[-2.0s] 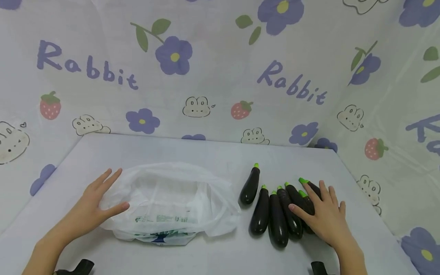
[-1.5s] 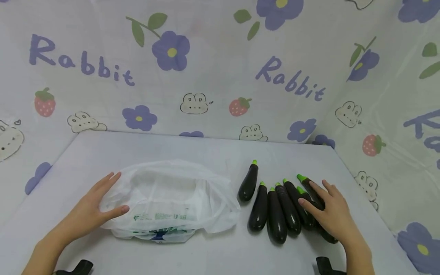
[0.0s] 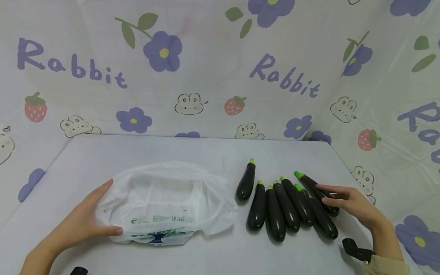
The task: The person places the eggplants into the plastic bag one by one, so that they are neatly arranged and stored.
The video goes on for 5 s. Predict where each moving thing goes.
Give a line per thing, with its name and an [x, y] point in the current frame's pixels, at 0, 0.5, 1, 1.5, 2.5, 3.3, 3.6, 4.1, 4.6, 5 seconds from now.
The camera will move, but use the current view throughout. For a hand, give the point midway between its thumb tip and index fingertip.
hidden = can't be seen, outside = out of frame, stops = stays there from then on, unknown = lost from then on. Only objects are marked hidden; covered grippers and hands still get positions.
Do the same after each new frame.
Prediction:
dark purple eggplant: [320, 195] [321, 195] [322, 193] [328, 187] [297, 178] [273, 184] [259, 189] [226, 201] [197, 205] [176, 210]
right hand: [314, 187] [314, 188] [314, 187] [322, 181] [297, 176] [275, 180] [263, 183] [234, 193] [204, 195] [185, 198]

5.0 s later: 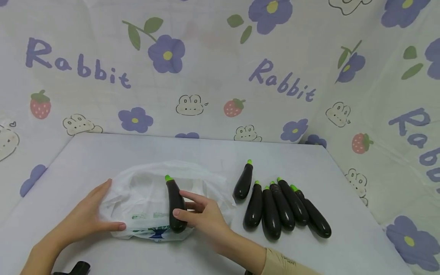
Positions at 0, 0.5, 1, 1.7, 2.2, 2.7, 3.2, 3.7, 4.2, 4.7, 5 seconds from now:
dark purple eggplant: [176, 205] [149, 200] [136, 198] [124, 201] stops
right hand: [184, 195] [159, 190] [146, 187] [141, 194] [142, 195] [143, 195] [150, 191] [169, 180] [192, 180] [240, 183] [264, 182]

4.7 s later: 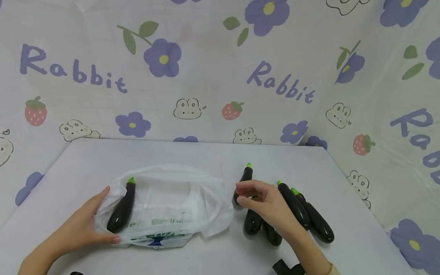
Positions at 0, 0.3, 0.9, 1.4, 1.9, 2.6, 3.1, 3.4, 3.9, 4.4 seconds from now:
right hand: [239, 188] [264, 186] [297, 185] [311, 191] [311, 196] [308, 198] [305, 201] [304, 205] [304, 205] [308, 201]

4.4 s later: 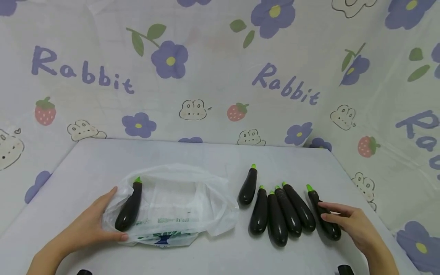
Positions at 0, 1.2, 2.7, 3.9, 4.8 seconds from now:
dark purple eggplant: [324, 215] [325, 208] [304, 198] [249, 210] [233, 209]
right hand: [313, 202] [314, 196] [297, 185] [250, 197] [236, 195]

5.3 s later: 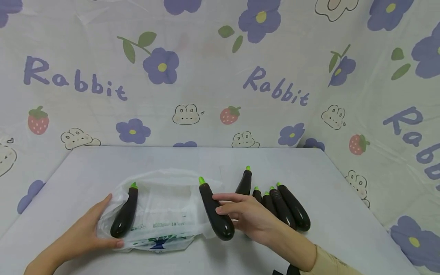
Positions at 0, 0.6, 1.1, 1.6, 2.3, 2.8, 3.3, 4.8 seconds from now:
dark purple eggplant: [216, 210] [195, 213] [175, 214] [161, 211] [150, 207] [144, 209] [139, 210] [137, 210]
right hand: [220, 196] [200, 199] [181, 201] [169, 199] [158, 196] [152, 199] stops

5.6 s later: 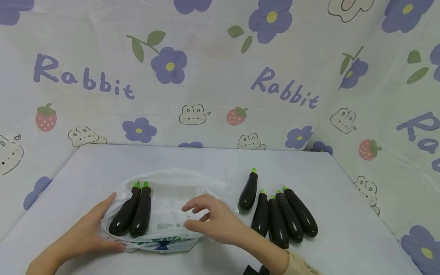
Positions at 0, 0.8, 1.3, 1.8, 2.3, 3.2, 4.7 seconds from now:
right hand: [190, 209] [273, 200] [296, 192] [303, 197] [303, 196] [300, 199] [297, 201]

